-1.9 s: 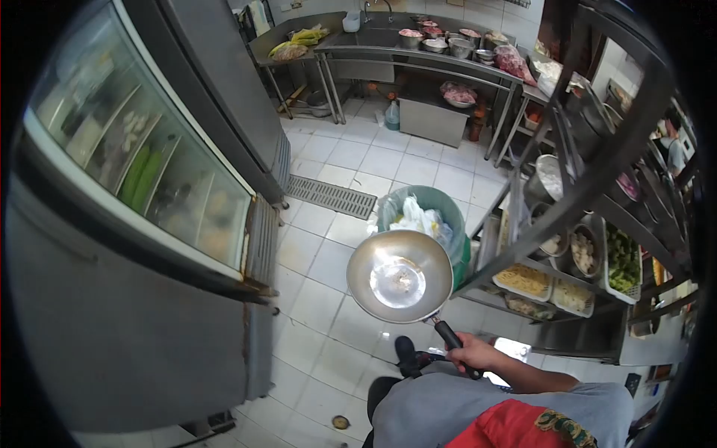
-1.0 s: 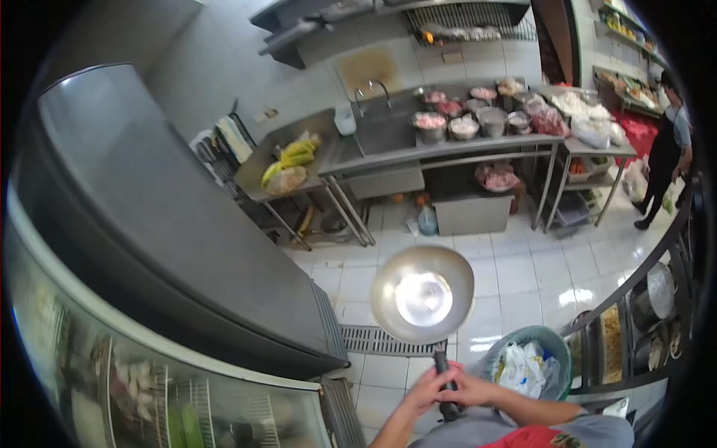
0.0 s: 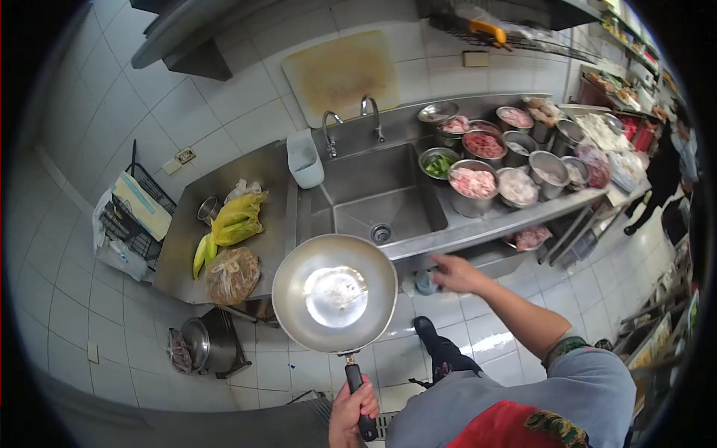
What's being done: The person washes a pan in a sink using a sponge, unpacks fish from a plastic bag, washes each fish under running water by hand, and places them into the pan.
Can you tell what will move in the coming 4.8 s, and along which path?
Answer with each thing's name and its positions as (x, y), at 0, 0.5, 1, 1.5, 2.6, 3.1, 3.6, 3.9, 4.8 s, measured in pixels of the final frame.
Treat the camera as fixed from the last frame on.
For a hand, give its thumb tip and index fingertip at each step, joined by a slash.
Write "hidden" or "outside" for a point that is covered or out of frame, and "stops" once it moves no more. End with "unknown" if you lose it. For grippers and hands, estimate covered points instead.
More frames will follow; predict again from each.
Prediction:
steel pan with black handle: (335, 293) (353, 194) (355, 182) (338, 197) (335, 214) (336, 212) (335, 210) (335, 210) (349, 187)
green sponge: hidden (305, 159) (298, 164) (297, 158) (348, 244) (328, 252) (329, 233) (351, 258) (307, 162)
left hand: (368, 385)/(367, 381) (373, 243)/(373, 250) (367, 219)/(367, 224) (335, 236)/(336, 241) (335, 250)/(333, 252) (334, 249)/(333, 251) (333, 247)/(331, 249) (335, 248)/(334, 251) (342, 228)/(342, 231)
right hand: (430, 276)/(434, 256) (370, 146)/(368, 138) (310, 161)/(309, 161) (302, 158)/(299, 154) (354, 244)/(347, 243) (336, 243)/(329, 235) (327, 233)/(323, 219) (348, 247)/(341, 240) (367, 171)/(365, 173)

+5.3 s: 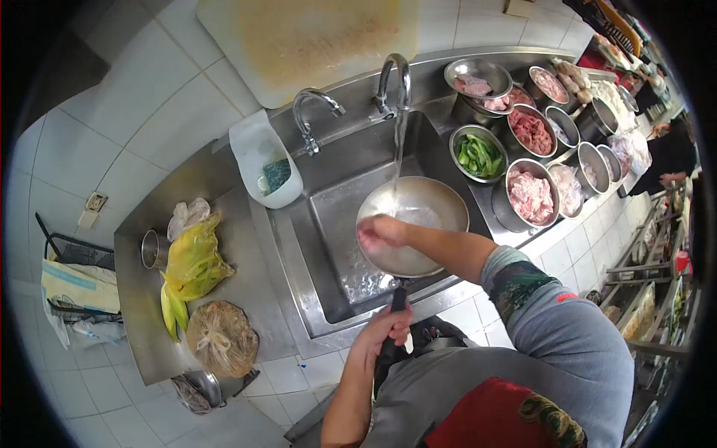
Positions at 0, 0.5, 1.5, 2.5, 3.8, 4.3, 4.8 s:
steel pan with black handle: (412, 225) (340, 225) (396, 219) (338, 220) (392, 226) (373, 209) (329, 243)
left hand: (409, 315)/(408, 311) (354, 310)/(343, 307) (397, 312)/(395, 305) (345, 296)/(337, 290) (398, 322)/(396, 318) (379, 307)/(373, 305) (324, 351)/(311, 345)
right hand: (365, 230)/(362, 235) (391, 196)/(389, 199) (367, 244)/(368, 245) (393, 206)/(391, 208) (388, 193)/(389, 194) (397, 218)/(400, 220) (380, 185)/(383, 192)

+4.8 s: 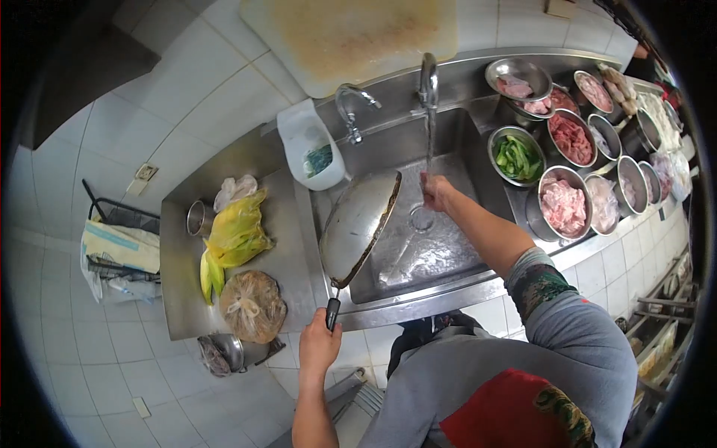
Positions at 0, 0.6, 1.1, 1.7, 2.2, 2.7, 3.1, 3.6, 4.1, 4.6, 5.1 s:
steel pan with black handle: (360, 227) (359, 233) (409, 200) (383, 206) (384, 203) (403, 197) (420, 203) (397, 207) (358, 230) (272, 267) (276, 260)
left hand: (339, 326)/(328, 319) (367, 331)/(363, 329) (406, 299)/(401, 299) (386, 304)/(379, 303) (390, 306)/(382, 305) (409, 296)/(402, 295) (419, 283)/(416, 282) (400, 294)/(393, 293) (315, 335)/(304, 325) (287, 337)/(288, 336) (292, 334)/(295, 332)
right hand: (418, 177)/(420, 185) (422, 174)/(420, 177) (400, 222)/(401, 227) (407, 210)/(409, 208) (390, 217)/(392, 218) (411, 202)/(414, 205) (429, 207)/(431, 210) (419, 233)/(419, 235) (425, 164)/(426, 174) (426, 170)/(421, 169) (418, 120)/(409, 104)

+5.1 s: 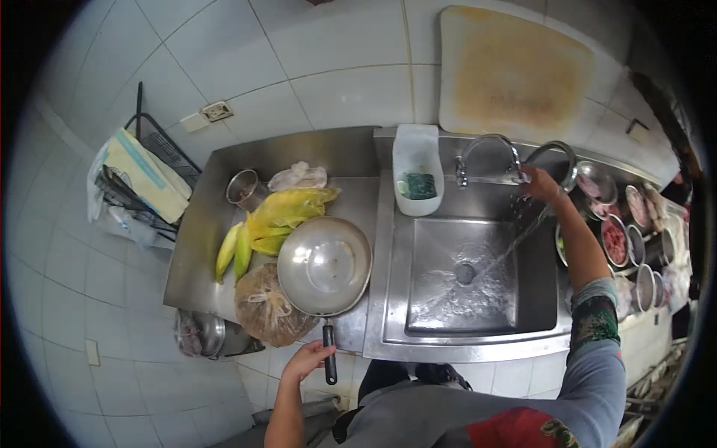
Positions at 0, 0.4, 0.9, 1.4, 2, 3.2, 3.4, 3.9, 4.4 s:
clear plastic fish bag: (298, 177) (302, 178) (291, 176) (415, 222) (514, 279) (473, 283) (463, 286) (481, 267) (489, 262)
left hand: (332, 349)/(331, 347) (290, 188)/(280, 178) (273, 148)/(271, 153) (430, 162)/(432, 171) (508, 296)/(505, 281) (458, 268)/(457, 266) (428, 264)/(426, 262) (459, 283)/(454, 279) (496, 273)/(495, 273)
right hand: (522, 188)/(518, 171) (531, 169)/(527, 171) (483, 242)/(484, 241) (443, 254)/(445, 237) (515, 262)/(512, 272) (528, 287)/(530, 283) (540, 297)/(539, 295) (528, 254)/(524, 251) (545, 242)/(539, 242)

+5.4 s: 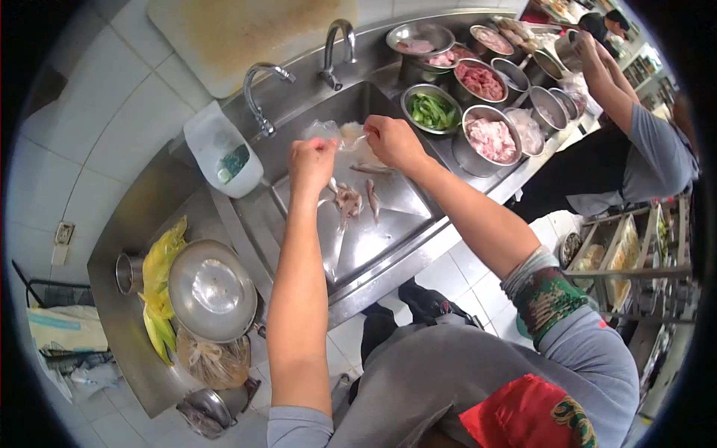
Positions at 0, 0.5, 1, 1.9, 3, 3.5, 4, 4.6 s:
clear plastic fish bag: (339, 137) (458, 176) (609, 321) hidden hidden hidden hidden hidden
small pale pink fish: (371, 169) (371, 169) (371, 169) (370, 166) (356, 148) (361, 159) (352, 128) (323, 179)
left hand: (333, 139)/(325, 150) (416, 188)/(412, 171) (391, 180)/(380, 172) (342, 111)/(352, 115) (360, 120)/(365, 123) (356, 107)/(364, 112) (357, 109)/(361, 121) (320, 144)/(328, 153)
right hand: (372, 135)/(371, 133) (474, 193)/(477, 185) (596, 339)/(606, 336) (398, 167)/(397, 163) (376, 133)/(375, 131) (390, 118)/(387, 127) (367, 118)/(364, 132) (341, 121)/(347, 134)

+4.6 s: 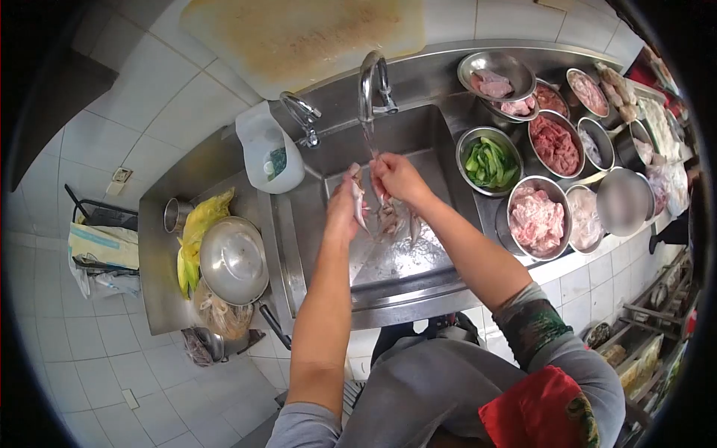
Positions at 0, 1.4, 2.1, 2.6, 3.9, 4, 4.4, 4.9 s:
small pale pink fish: (357, 200) (350, 236) (246, 262) stops
small pale pink fish: (414, 227) (412, 227) (409, 165) (385, 190) (331, 235) (331, 239) (319, 243) (335, 215)
left hand: (351, 175)/(359, 184) (348, 245)/(344, 247) (256, 238)/(253, 237) (374, 179)/(387, 185) (320, 216)/(328, 218) (317, 220)/(324, 222) (302, 224)/(314, 221) (315, 193)/(325, 188)
right hand: (372, 161)/(376, 175) (400, 213)/(413, 207) (398, 179)/(400, 180) (384, 193)/(387, 189) (345, 181)/(360, 201) (339, 185)/(353, 207) (331, 194)/(343, 216) (338, 209)/(349, 211)

